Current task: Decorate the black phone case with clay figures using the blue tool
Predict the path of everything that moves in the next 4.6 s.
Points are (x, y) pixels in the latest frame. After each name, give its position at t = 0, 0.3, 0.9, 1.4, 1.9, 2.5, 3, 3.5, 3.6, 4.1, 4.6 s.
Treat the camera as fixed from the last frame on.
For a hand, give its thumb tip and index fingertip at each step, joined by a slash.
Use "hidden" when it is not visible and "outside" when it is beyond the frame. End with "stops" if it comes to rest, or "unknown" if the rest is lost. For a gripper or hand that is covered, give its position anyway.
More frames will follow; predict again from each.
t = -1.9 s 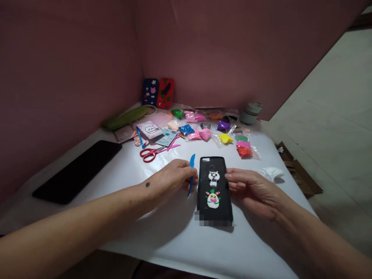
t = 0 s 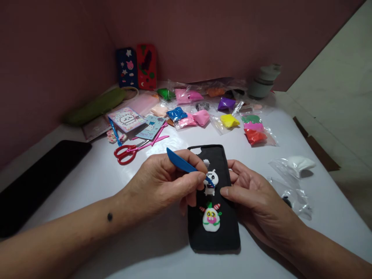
blue plastic sculpting tool: (190, 167) (191, 168) (190, 166) (189, 165) (189, 166) (189, 166) (190, 167) (191, 168) (190, 168) (190, 168) (181, 158)
left hand: (207, 176)/(206, 179) (209, 177)/(207, 180) (208, 175)/(206, 178) (207, 174)/(205, 177) (206, 174)/(204, 179) (206, 173)/(205, 178) (207, 174)/(206, 179) (207, 175)/(205, 182) (207, 175)/(205, 181) (207, 177)/(205, 182) (198, 163)/(196, 168)
right hand: (220, 192)/(214, 163) (219, 192)/(214, 165) (220, 194)/(217, 170) (219, 193)/(218, 171) (219, 192)/(217, 170) (219, 195)/(216, 170) (221, 196)/(217, 171) (220, 194)/(217, 169) (220, 193)/(216, 169) (219, 192)/(217, 169) (220, 190)/(214, 166)

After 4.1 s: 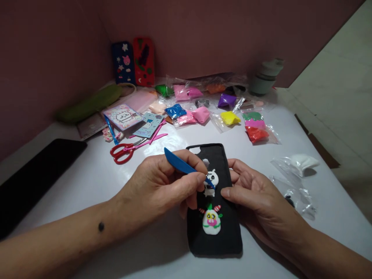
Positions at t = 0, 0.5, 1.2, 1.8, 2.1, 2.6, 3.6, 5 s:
blue plastic sculpting tool: (189, 168) (180, 158) (185, 168) (185, 168) (181, 163) (182, 162) (185, 168) (179, 169)
left hand: (208, 177)/(205, 183) (197, 163)/(195, 168) (202, 174)/(201, 181) (202, 175)/(202, 185) (199, 171)/(198, 176) (198, 169)/(197, 172) (203, 174)/(201, 181) (196, 176)/(197, 182)

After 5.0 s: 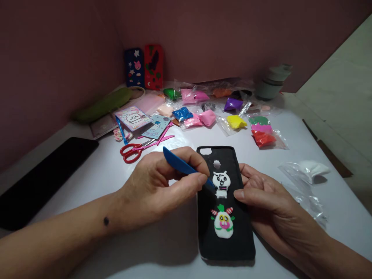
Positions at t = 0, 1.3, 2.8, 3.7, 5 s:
blue plastic sculpting tool: (188, 169) (194, 152) (193, 156) (189, 162) (183, 164)
left hand: (205, 177)/(205, 182) (214, 183)/(216, 189) (188, 160)/(188, 161) (164, 176)/(174, 176) (192, 160)/(187, 162)
right hand: (233, 193)/(228, 170) (235, 190)/(227, 165) (237, 193)/(222, 162) (238, 197)/(220, 163) (245, 173)/(229, 162)

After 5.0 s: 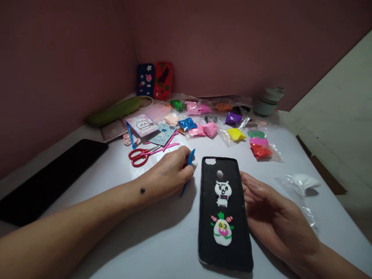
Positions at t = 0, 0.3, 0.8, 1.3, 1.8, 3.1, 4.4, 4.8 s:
black phone case with clay figures: (223, 209) (223, 195) (222, 190) (225, 185) (226, 185) (234, 196) stops
blue plastic sculpting tool: (188, 170) (191, 161) (190, 173) (192, 176) (188, 171) (202, 195) stops
left hand: (196, 167)/(192, 168) (196, 166)/(190, 168) (195, 174)/(193, 172) (201, 169)/(199, 175) (198, 161)/(194, 166) (221, 188)/(212, 197) (219, 188)/(213, 200) (219, 188)/(213, 200)
right hand: (246, 181)/(231, 170) (250, 166)/(235, 159) (259, 163)/(244, 152) (247, 157)/(236, 149) (248, 160)/(235, 149) (237, 194)/(229, 165) (236, 195)/(226, 167) (241, 196)/(226, 168)

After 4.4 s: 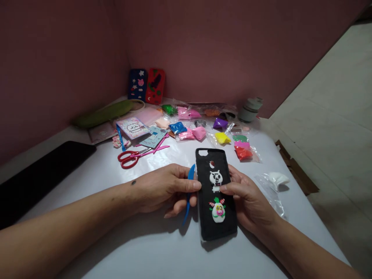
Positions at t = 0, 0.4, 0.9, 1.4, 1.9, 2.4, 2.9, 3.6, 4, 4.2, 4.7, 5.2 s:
black phone case with clay figures: (216, 193) (217, 193) (217, 190) (215, 192) (216, 194) (211, 182) (211, 185) (206, 185) (210, 191) (210, 188) stops
blue plastic sculpting tool: (189, 194) (189, 193) (187, 190) (187, 189) (187, 188) (182, 175) (181, 175) (183, 171) (186, 177) (187, 175) (186, 172) (183, 164)
left hand: (204, 185)/(198, 196) (204, 185)/(198, 197) (199, 184)/(196, 195) (199, 188)/(196, 193) (198, 185)/(196, 189) (194, 175)/(191, 178) (195, 174)/(190, 176) (194, 171)/(190, 175) (196, 178)/(194, 180) (195, 180)/(193, 180) (192, 182)/(190, 178) (190, 166)/(191, 169)
right hand: (218, 191)/(210, 167) (222, 192)/(210, 167) (228, 188)/(211, 164) (226, 193)/(211, 168) (228, 191)/(213, 168) (227, 186)/(211, 167) (231, 171)/(221, 169) (220, 187)/(208, 165) (219, 194)/(208, 168) (219, 194)/(207, 167) (222, 188)/(215, 167) (221, 189)/(214, 166)

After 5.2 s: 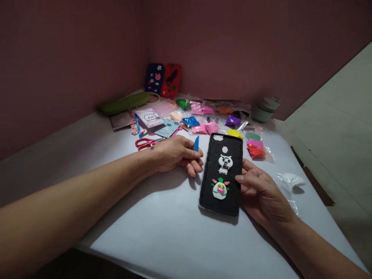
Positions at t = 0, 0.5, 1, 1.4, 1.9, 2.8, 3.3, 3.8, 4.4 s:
black phone case with clay figures: (222, 174) (223, 173) (222, 172) (223, 166) (226, 169) (226, 171) (225, 170) (224, 166) (223, 162)
blue plastic sculpting tool: (196, 153) (194, 156) (199, 156) (198, 152) (199, 154) (200, 151) (197, 149) (196, 143) (197, 140)
left hand: (203, 155)/(203, 158) (209, 154)/(200, 160) (212, 160)/(205, 162) (211, 155)/(206, 158) (212, 157)/(206, 162) (208, 158)/(206, 163) (213, 159)/(208, 161) (210, 158)/(207, 159) (210, 149)/(209, 157)
right hand: (234, 177)/(227, 155) (235, 175)/(231, 157) (245, 171)/(234, 154) (246, 160)/(243, 157) (243, 161)/(241, 156) (242, 161)/(242, 157) (242, 158)/(240, 153) (237, 176)/(232, 153) (244, 160)/(235, 153)

